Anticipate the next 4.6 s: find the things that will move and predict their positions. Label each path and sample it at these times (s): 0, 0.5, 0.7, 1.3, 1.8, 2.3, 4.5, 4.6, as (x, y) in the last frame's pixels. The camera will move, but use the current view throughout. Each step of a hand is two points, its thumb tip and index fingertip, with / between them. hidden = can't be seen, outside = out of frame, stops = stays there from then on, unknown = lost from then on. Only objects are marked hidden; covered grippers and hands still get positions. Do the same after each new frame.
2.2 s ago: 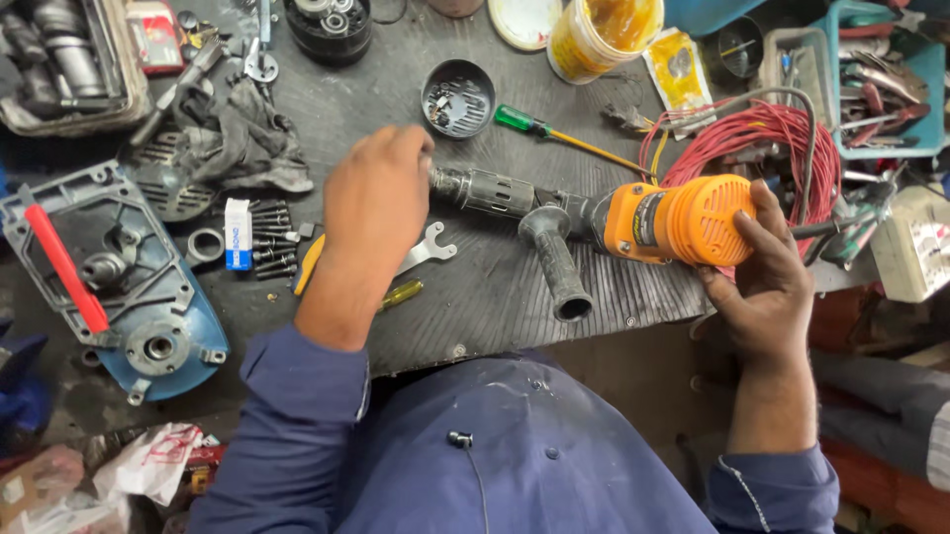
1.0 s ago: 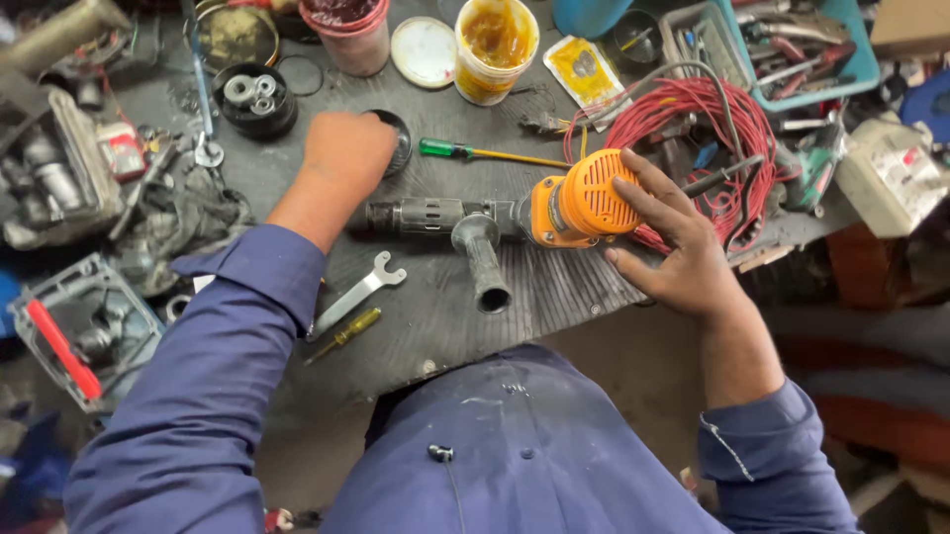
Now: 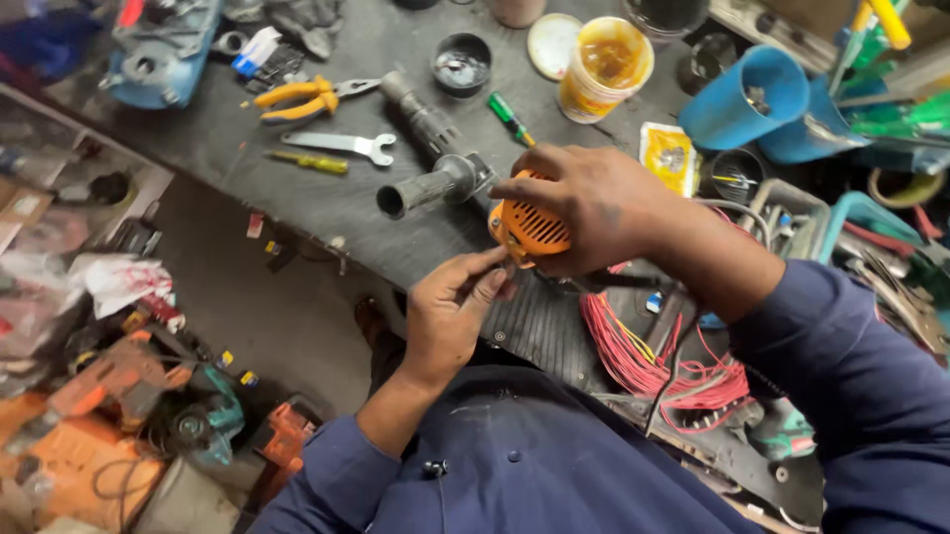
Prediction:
orange and grey rotary hammer drill: (496, 208) (451, 237) (453, 230) (456, 221) (459, 217) (455, 219) (510, 165) (510, 165)
small round black brush cap: (508, 263) (466, 259) (471, 257) (481, 252) (487, 250) (485, 248) hidden hidden
left hand: (502, 276)/(504, 254) (474, 270)/(456, 266) (469, 268)/(457, 257) (478, 259)/(467, 252) (487, 263)/(477, 252) (486, 261)/(476, 253) unknown
right hand: (532, 264)/(496, 186) (488, 295)/(467, 211) (487, 291)/(469, 206) (494, 284)/(477, 197) (497, 282)/(483, 192) (497, 282)/(478, 196) (484, 262)/(494, 224) (485, 262)/(496, 226)

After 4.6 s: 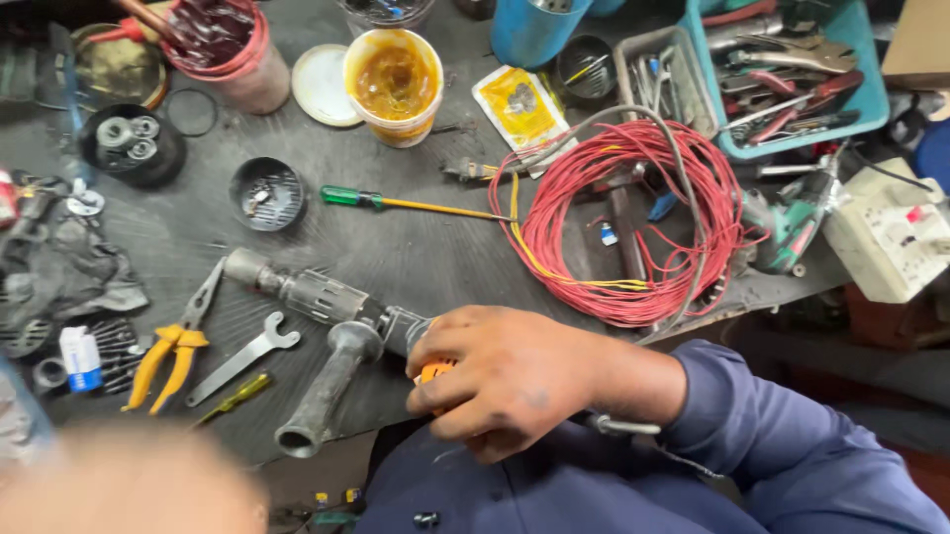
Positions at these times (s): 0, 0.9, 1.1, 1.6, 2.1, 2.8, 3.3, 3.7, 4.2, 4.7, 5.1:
orange and grey rotary hammer drill: (413, 338) (403, 402) (405, 410) (408, 431) (397, 448) (400, 454) (397, 450) (397, 447) (397, 444) stops
long screwdriver with green handle and yellow shaft: (413, 205) (265, 334) outside (392, 532) (378, 518) outside (393, 522) outside outside stops
left hand: (259, 472)/(245, 444) (250, 447)/(209, 407) outside outside outside outside outside outside outside outside outside
right hand: (474, 453)/(456, 422) (472, 433)/(448, 437) (480, 428)/(443, 428) (482, 430)/(447, 434) (473, 461)/(444, 461) (470, 452)/(442, 463) (470, 454)/(439, 461) (467, 452)/(440, 459) stops

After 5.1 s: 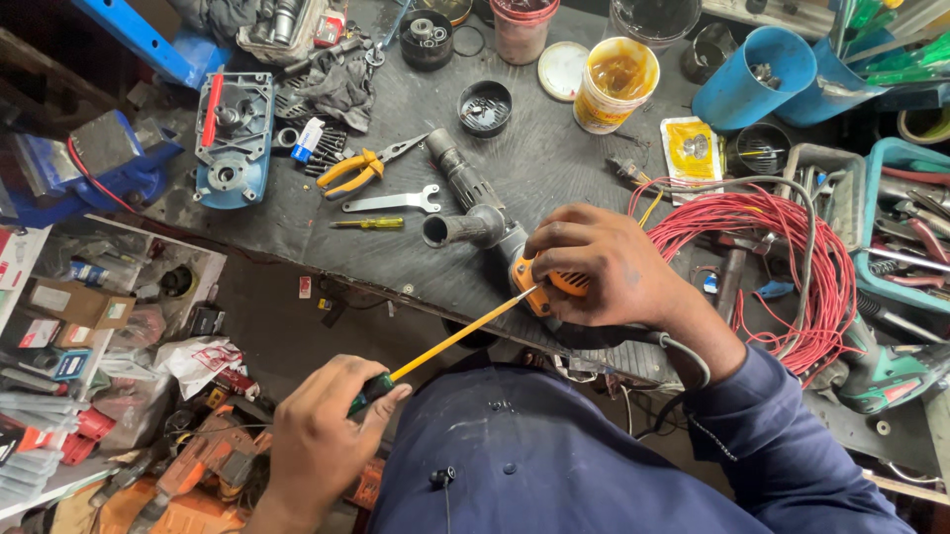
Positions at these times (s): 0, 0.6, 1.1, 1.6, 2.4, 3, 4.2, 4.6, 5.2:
orange and grey rotary hammer drill: (517, 254) (518, 255) (523, 252) (521, 248) (505, 250) (507, 246) (507, 271) (508, 273) (498, 259)
long screwdriver with green handle and yellow shaft: (435, 352) (434, 350) (452, 339) (452, 332) (399, 348) (265, 185) (405, 277) (415, 283) (388, 255)
small carbon brush with spring: hidden hidden hidden hidden hidden hidden (483, 112) (472, 314) (468, 311)
left hand: (404, 386)/(376, 372) (412, 381)/(390, 365) (415, 362)/(405, 352) (448, 345)/(420, 341) (428, 344)/(414, 342) (305, 258)/(321, 227) (434, 321)/(448, 297) (444, 323)/(451, 303) (412, 270)/(437, 255)
right hand: (555, 298)/(541, 277) (555, 302)/(542, 276) (549, 301)/(541, 278) (542, 295)/(529, 253) (515, 310)/(511, 252) (518, 328)/(527, 246) (484, 136)/(492, 110) (484, 327)/(488, 311) (474, 323)/(458, 301)

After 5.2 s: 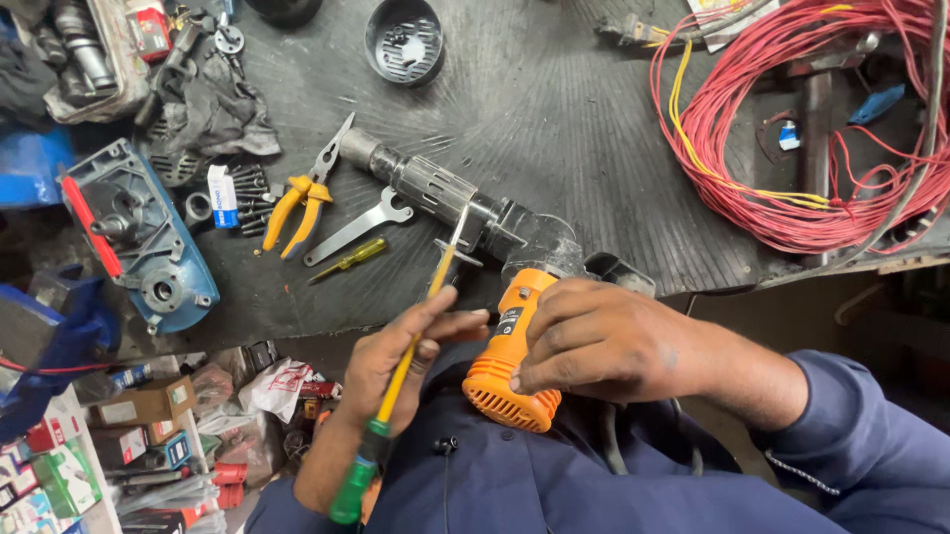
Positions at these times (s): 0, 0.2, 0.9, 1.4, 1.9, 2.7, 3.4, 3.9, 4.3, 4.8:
orange and grey rotary hammer drill: (531, 270) (537, 269) (528, 264) (532, 269) (541, 268) (549, 250) (546, 252) stops
long screwdriver with green handle and yellow shaft: (401, 378) (376, 378) (281, 186) (285, 175) (290, 162) stops
small round black brush cap: hidden hidden hidden hidden hidden (522, 327) (578, 290) (559, 283) (532, 324) (540, 358)
small carbon brush with spring: (533, 377) (531, 377) (524, 377) (515, 386) (529, 379) (539, 365) (547, 354) (547, 354) (547, 354) hidden
left hand: (435, 344)/(452, 294) (417, 370)/(438, 304) (288, 200)/(270, 183) (383, 7)/(388, 19) (440, 22)/(429, 17) (511, 341)/(514, 315) (567, 312)/(562, 290) (529, 340)/(552, 305) (515, 340)/(515, 310) (523, 370)/(499, 345)
right hand: (547, 394)/(517, 385) (540, 410)/(523, 387) (538, 394)/(543, 372) (539, 398)/(526, 388) (543, 394)/(539, 381) (571, 373)/(568, 349) (583, 319)/(598, 298) (579, 299)/(569, 283) (571, 334)/(549, 330) (568, 361)/(542, 350)

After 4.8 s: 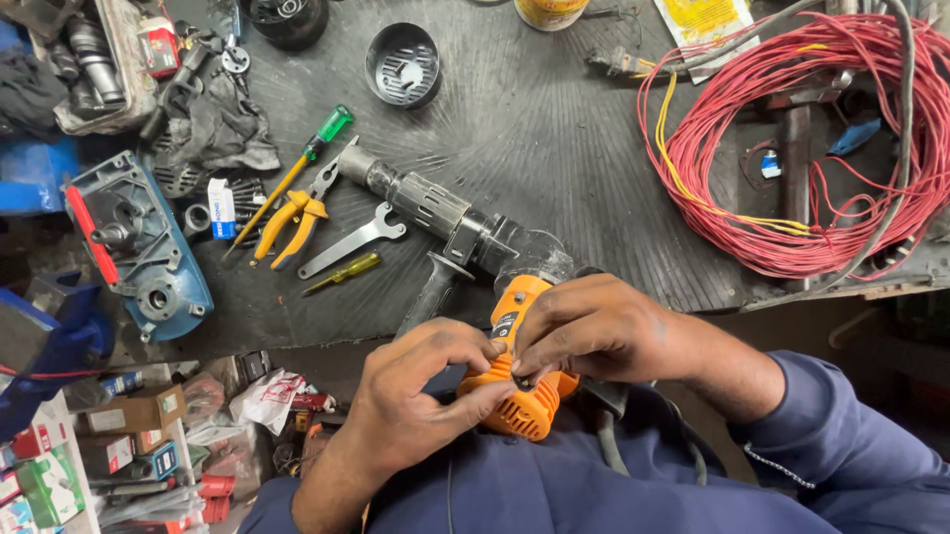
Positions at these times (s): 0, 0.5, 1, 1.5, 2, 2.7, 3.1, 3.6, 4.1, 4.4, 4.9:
left hand: (506, 388)/(483, 363) (511, 388)/(498, 355) (509, 390)/(500, 359) (499, 381)/(495, 356) (498, 379)/(492, 357) (496, 381)/(493, 356) (492, 379)/(489, 355) (482, 374)/(481, 345) stops
right hand: (550, 381)/(524, 369) (554, 382)/(538, 370) (562, 395)/(544, 376) (560, 389)/(540, 378) (556, 390)/(534, 376) (566, 399)/(547, 383) (576, 389)/(530, 380) (557, 384)/(527, 382) (562, 391)/(531, 378) stops

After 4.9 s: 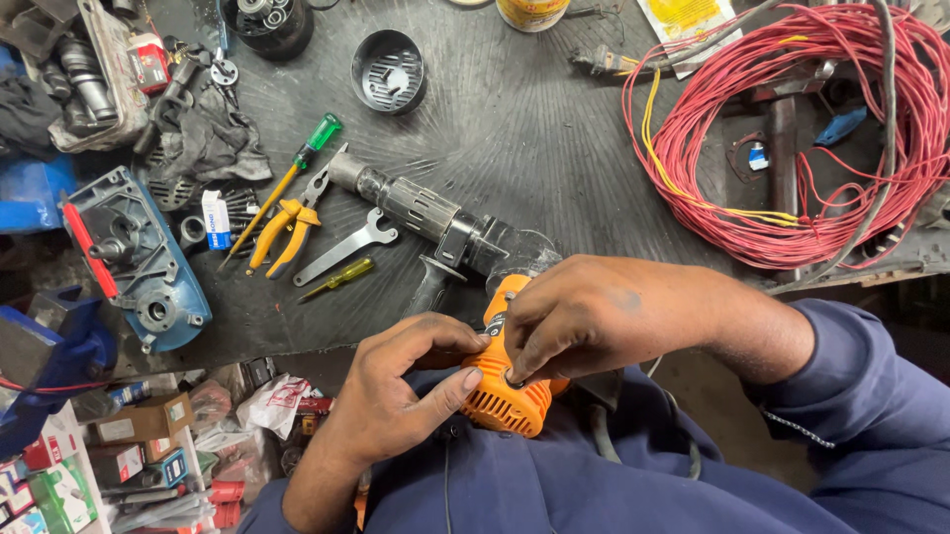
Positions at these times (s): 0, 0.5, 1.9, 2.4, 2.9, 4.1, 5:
orange and grey rotary hammer drill: (517, 273) (517, 273) (513, 272) (522, 272) (517, 350) (521, 329) (503, 305)
long screwdriver with green handle and yellow shaft: (281, 188) (281, 188) (289, 175) (427, 261) (600, 245) (633, 207) (624, 167)
left hand: (473, 378)/(471, 345) (476, 375)/(473, 344) (295, 178)/(278, 169) (431, 301)/(411, 235) (597, 271)/(566, 213) (625, 225)/(654, 233) (637, 219)/(649, 182)
right hand: (548, 391)/(519, 376) (541, 393)/(511, 378) (530, 391)/(527, 380) (528, 394)/(531, 377) (531, 393)/(528, 375) (577, 366)/(528, 315) (566, 293)/(552, 254)

